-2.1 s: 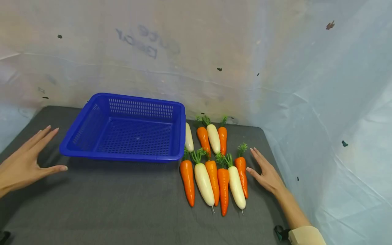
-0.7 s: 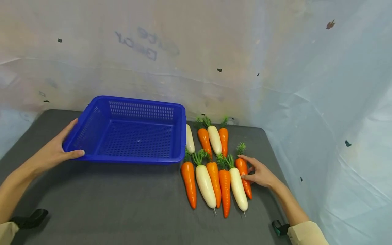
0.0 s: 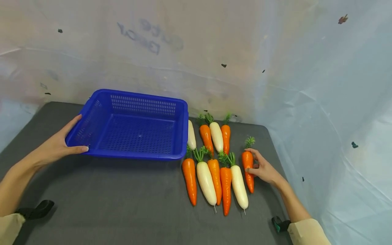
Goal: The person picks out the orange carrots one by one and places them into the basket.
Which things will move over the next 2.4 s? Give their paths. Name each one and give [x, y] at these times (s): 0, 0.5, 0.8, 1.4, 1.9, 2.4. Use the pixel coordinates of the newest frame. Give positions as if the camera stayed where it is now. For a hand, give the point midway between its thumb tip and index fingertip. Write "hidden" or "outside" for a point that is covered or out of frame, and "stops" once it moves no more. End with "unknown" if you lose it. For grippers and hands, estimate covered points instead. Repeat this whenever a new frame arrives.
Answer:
orange carrot: [249, 169] [245, 156] [239, 147] [223, 134] [206, 126] [181, 123]
right hand: [243, 160] [241, 147] [236, 137] [219, 125] [202, 117] [175, 114]

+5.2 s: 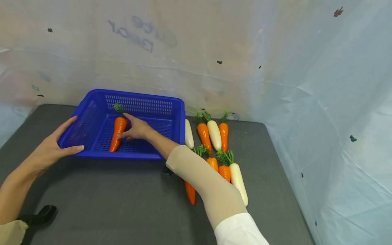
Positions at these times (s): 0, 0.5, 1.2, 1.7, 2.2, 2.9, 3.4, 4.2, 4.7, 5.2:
right hand: [116, 125] [113, 120] [136, 114] [160, 114] [189, 117] [214, 123] [222, 129] [221, 131] [220, 131] [225, 129]

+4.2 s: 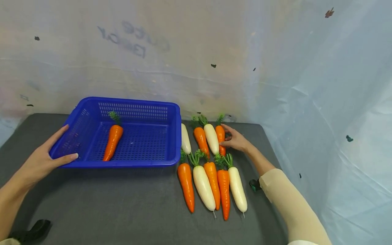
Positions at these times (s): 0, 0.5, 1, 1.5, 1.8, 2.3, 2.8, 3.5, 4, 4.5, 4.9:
orange carrot: [221, 139] [221, 139] [224, 138] [224, 132] [222, 130] [214, 128] [198, 126] [169, 128] [148, 135] [134, 137] [131, 137]
right hand: [218, 134] [217, 134] [221, 131] [223, 125] [220, 121] [212, 119] [197, 117] [164, 118] [142, 125] [128, 127] [125, 129]

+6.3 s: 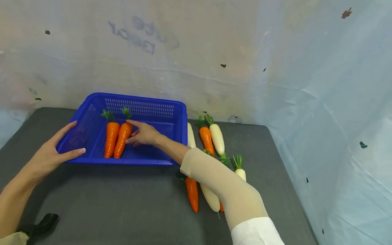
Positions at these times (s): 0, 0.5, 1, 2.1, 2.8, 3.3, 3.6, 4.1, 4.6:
white radish: [241, 176] [241, 176] [241, 176] [241, 176] [241, 176] [241, 176] [244, 196] [244, 194] [257, 187]
right hand: [123, 132] [131, 128] [149, 129] [197, 139] [222, 161] [231, 174] [231, 178] [226, 181] [222, 181]

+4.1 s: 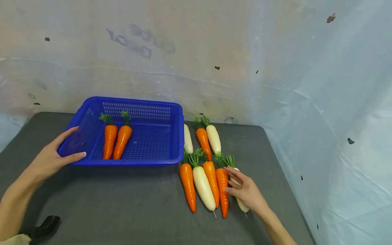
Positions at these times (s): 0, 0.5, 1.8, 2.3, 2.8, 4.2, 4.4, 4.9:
orange carrot: [223, 191] [224, 191] [216, 163] [201, 149] [182, 139] [144, 139] [141, 140] [135, 141]
white radish: [239, 191] [252, 184] [242, 170] stops
right hand: [222, 179] [219, 179] [210, 152] [194, 138] [174, 129] [137, 132] [133, 134] [127, 135]

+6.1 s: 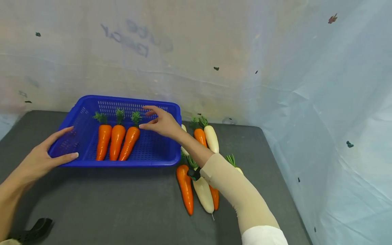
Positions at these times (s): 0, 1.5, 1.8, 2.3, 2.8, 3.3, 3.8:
white radish: [212, 140] [212, 140] [213, 136] [220, 139] [222, 138] [222, 138] hidden
right hand: [138, 117] [194, 134] [195, 138] [196, 136] [195, 134] [196, 130] [197, 123]

